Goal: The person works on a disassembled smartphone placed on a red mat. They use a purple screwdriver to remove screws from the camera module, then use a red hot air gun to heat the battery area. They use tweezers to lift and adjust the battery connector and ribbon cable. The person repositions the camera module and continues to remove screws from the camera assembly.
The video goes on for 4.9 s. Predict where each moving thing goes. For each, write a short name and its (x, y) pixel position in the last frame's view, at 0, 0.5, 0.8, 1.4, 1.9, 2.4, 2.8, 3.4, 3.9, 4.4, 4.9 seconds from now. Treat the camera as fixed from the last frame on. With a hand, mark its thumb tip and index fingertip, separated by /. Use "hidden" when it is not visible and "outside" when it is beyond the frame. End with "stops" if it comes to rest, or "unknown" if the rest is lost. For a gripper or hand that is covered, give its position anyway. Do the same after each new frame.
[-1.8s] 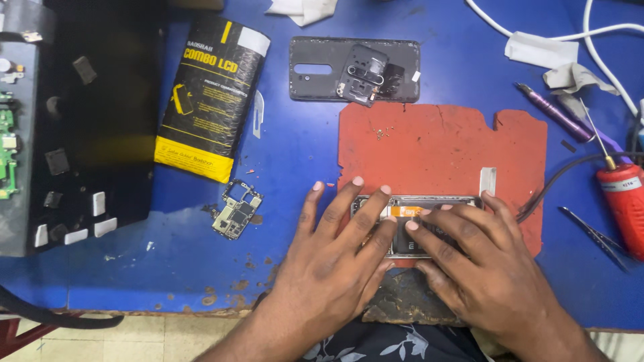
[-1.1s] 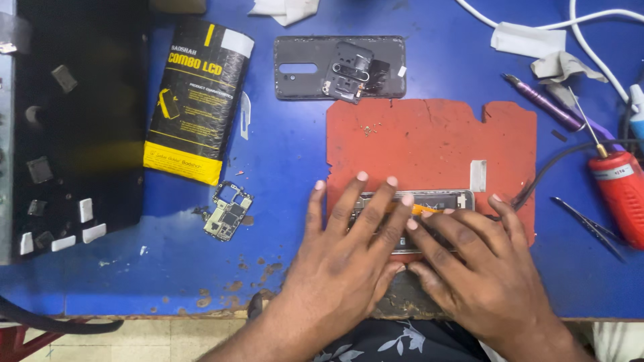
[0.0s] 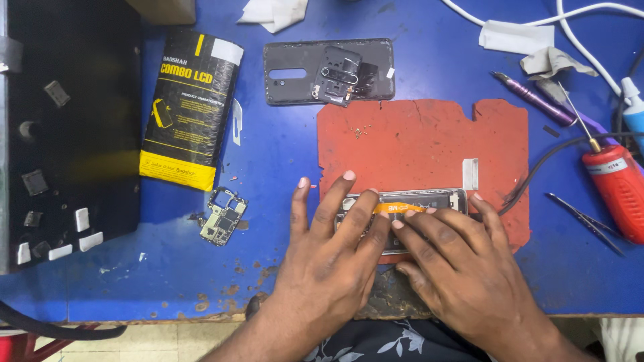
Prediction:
metal tweezers: (586, 221) (586, 221) (586, 221) (586, 221) (586, 221) (571, 218) (616, 260) (438, 281) stops
left hand: (375, 255)/(379, 218) (375, 255)/(380, 222) (375, 258)/(382, 225) (375, 256)/(382, 221) (366, 258)/(378, 223) (352, 239)/(366, 213) (351, 240)/(365, 211) (362, 252)/(381, 214) (362, 258)/(383, 216) (362, 260)/(384, 215) (360, 253)/(379, 218)
right hand: (404, 267)/(402, 226) (404, 272)/(398, 229) (402, 269)/(401, 228) (401, 267)/(400, 223) (565, 199)/(567, 200) (571, 225)/(581, 218) (580, 249)/(594, 242) (418, 268)/(426, 265) (420, 268)/(425, 262) (417, 265)/(422, 259) (416, 262)/(424, 256)

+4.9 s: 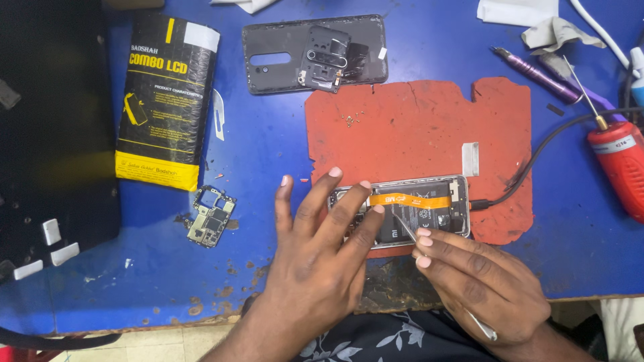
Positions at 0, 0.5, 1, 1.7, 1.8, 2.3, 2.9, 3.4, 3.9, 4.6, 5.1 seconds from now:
metal tweezers: (441, 274) (440, 273) (440, 271) (438, 268) (444, 269) (487, 261) (458, 252) (460, 276) (452, 278) stops
left hand: (358, 249)/(376, 212) (364, 254)/(377, 212) (370, 252)/(382, 206) (371, 263)/(385, 224) (371, 264)/(388, 230) (373, 263)/(385, 230) (370, 263)/(384, 226) (367, 256)/(379, 210) (365, 259)/(380, 214) (364, 254)/(377, 212) (371, 249)/(374, 212)
right hand: (417, 257)/(426, 252) (417, 259)/(426, 252) (418, 254)/(424, 249) (421, 252)/(423, 247) (421, 251)/(426, 244) (450, 248)/(469, 243) (428, 239)/(436, 232) (428, 260)/(442, 253) (425, 256)/(439, 252) stops

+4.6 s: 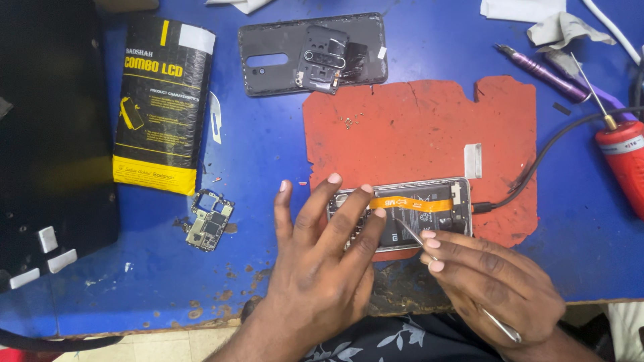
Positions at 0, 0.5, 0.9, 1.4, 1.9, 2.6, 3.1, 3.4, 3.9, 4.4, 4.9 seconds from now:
metal tweezers: (457, 281) (457, 278) (455, 276) (453, 275) (474, 283) (436, 276) (432, 277) stops
left hand: (365, 257)/(377, 214) (372, 251)/(375, 215) (374, 252)/(377, 212) (374, 259)/(380, 212) (381, 255)/(387, 206) (355, 261)/(366, 217) (361, 262)/(372, 221) (364, 260)/(371, 217) (357, 269)/(366, 225) (360, 262)/(367, 219) (363, 265)/(370, 217)
right hand: (427, 259)/(438, 254) (424, 257)/(438, 254) (425, 254)/(438, 251) (426, 253)/(437, 248) (435, 257)/(452, 258) (419, 254)/(403, 220) (416, 259)/(402, 220) (415, 256)/(401, 218) stops

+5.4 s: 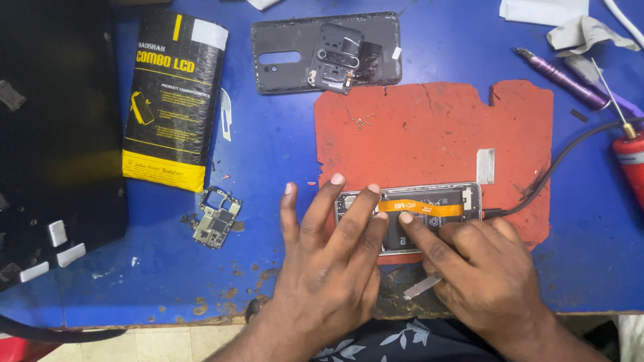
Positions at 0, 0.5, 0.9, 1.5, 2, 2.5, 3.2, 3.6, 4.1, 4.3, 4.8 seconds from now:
metal tweezers: (438, 279) (438, 277) (514, 281) (591, 205) (574, 206) (578, 211) (580, 224) stops
black camera module cover: (336, 58) (336, 58) (336, 58) (336, 58) (354, 19) (341, 21) (392, 157) (445, 179) (451, 201) (398, 207) (378, 209)
orange ribbon cable: (421, 208) (419, 207) (419, 205) (415, 196) (415, 196) (415, 196) (415, 196) (415, 196) (415, 196) hidden hidden
left hand: (370, 260)/(379, 216) (369, 260)/(381, 217) (361, 253)/(372, 216) (291, 213)/(296, 177) (356, 56)/outside (343, 70)/outside (377, 173)/(374, 121) (313, 212)/(308, 175) (354, 245)/(339, 163) (357, 249)/(338, 166) (346, 250)/(338, 166)
right hand: (420, 257)/(407, 218) (422, 256)/(407, 219) (494, 234)/(482, 206) (580, 216)/(585, 215) (566, 211)/(592, 200) (574, 218)/(599, 204) (405, 237)/(428, 188) (448, 226)/(456, 177) (456, 250)/(460, 207) (405, 255)/(393, 217) (383, 257)/(363, 219)

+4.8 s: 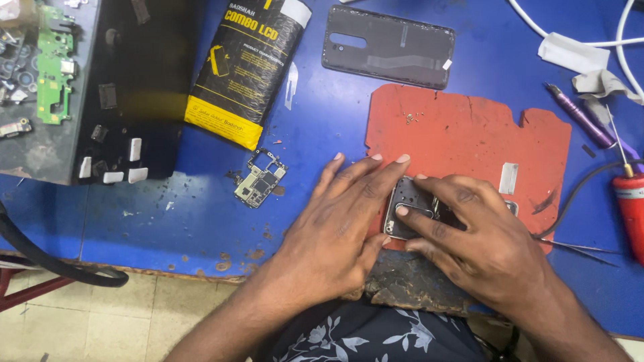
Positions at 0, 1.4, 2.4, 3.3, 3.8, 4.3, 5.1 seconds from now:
left hand: (381, 240)/(399, 156) (389, 233)/(411, 157) (386, 232)/(410, 159) (397, 232)/(419, 159) (399, 231)/(421, 159) stops
right hand: (411, 252)/(401, 213) (410, 245)/(419, 208) (446, 240)/(439, 219) (447, 226)/(448, 195) (455, 222)/(433, 190) (441, 239)/(431, 214) (447, 262)/(430, 235)

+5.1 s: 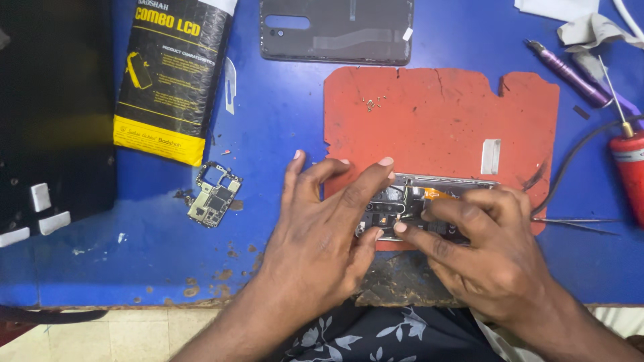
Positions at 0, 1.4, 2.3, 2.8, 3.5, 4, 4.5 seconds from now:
purple screwdriver: (567, 73) (567, 73) (567, 73) (611, 34) (511, 62) (492, 59) (496, 128)
left hand: (371, 236)/(383, 160) (380, 232)/(388, 151) (374, 226)/(380, 148) (373, 230)/(363, 137) (323, 143)/(338, 116) (351, 113)/(346, 101) (397, 166)/(386, 157)
right hand: (428, 257)/(405, 232) (530, 218)/(528, 210) outside (605, 49)/(626, 41) (494, 69)/(559, 18) (466, 70)/(529, 26) (482, 136)/(554, 96)

